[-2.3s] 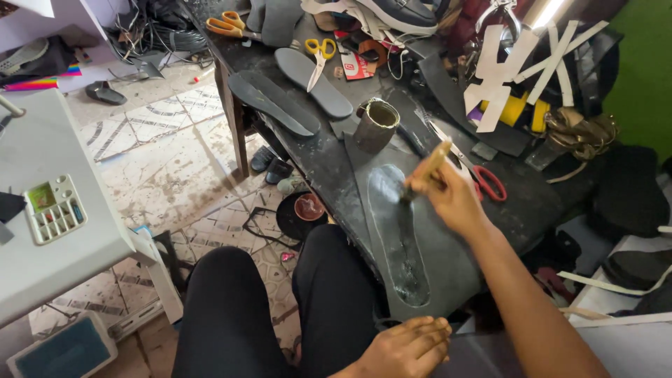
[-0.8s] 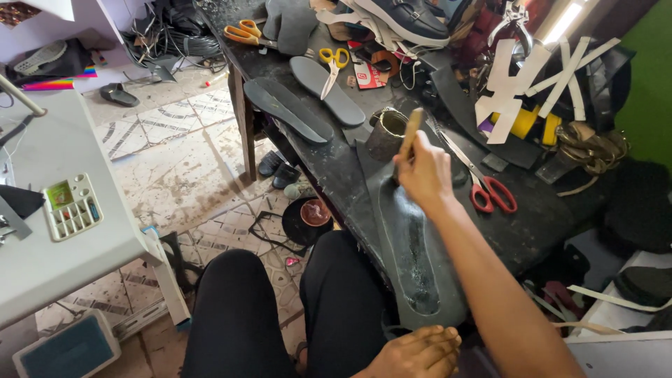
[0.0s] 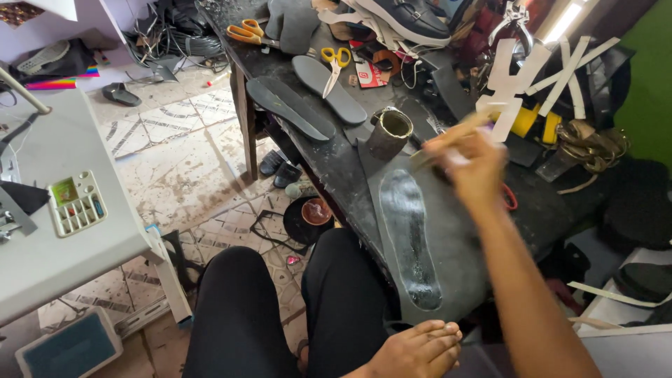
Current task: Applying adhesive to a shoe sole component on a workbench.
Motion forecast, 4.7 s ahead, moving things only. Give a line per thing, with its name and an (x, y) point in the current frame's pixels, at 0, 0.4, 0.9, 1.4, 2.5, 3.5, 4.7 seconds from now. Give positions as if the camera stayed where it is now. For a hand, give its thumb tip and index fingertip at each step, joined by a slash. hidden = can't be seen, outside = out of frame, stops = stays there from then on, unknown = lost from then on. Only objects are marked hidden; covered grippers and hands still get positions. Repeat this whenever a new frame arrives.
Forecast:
wooden-handled glue brush: (457, 134) (451, 151) (386, 171) (492, 183) (474, 314) (554, 305) (479, 312)
dark open glue can: (390, 133) (390, 133) (390, 133) (390, 133) (390, 133) (389, 136) (338, 251)
left hand: (456, 360)/(455, 346) (456, 363)/(454, 348) (456, 363)/(458, 352) outside (349, 241)/(369, 216) (398, 151)/(373, 121) (351, 262)/(323, 199)
right hand: (427, 154)/(433, 146) (429, 161)/(440, 149) (381, 188)/(392, 172) (477, 187)/(486, 179) (461, 319)/(451, 303) (596, 329)/(566, 313) (520, 329)/(476, 301)

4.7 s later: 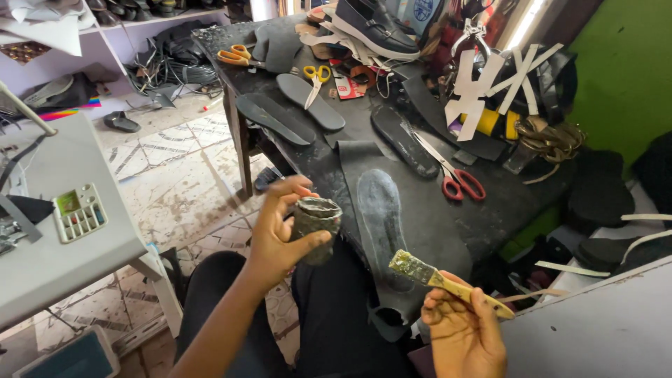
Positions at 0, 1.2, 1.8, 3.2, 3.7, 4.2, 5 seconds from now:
wooden-handled glue brush: (449, 285) (547, 348) (549, 210) (510, 194) stops
dark open glue can: (315, 228) (504, 188) (501, 208) stops
left hand: (327, 238)/(301, 184) (504, 209)/(502, 183) (455, 205)/(436, 151) (339, 214)/(330, 181) (339, 215)/(344, 199) (335, 226)/(339, 205) (331, 247)/(345, 216)
right hand: (483, 294)/(445, 274) (575, 367)/(543, 346) (528, 215)/(551, 196) (478, 226)/(548, 200) (494, 253)/(530, 243) (396, 312)/(398, 298) (328, 330)/(329, 316)

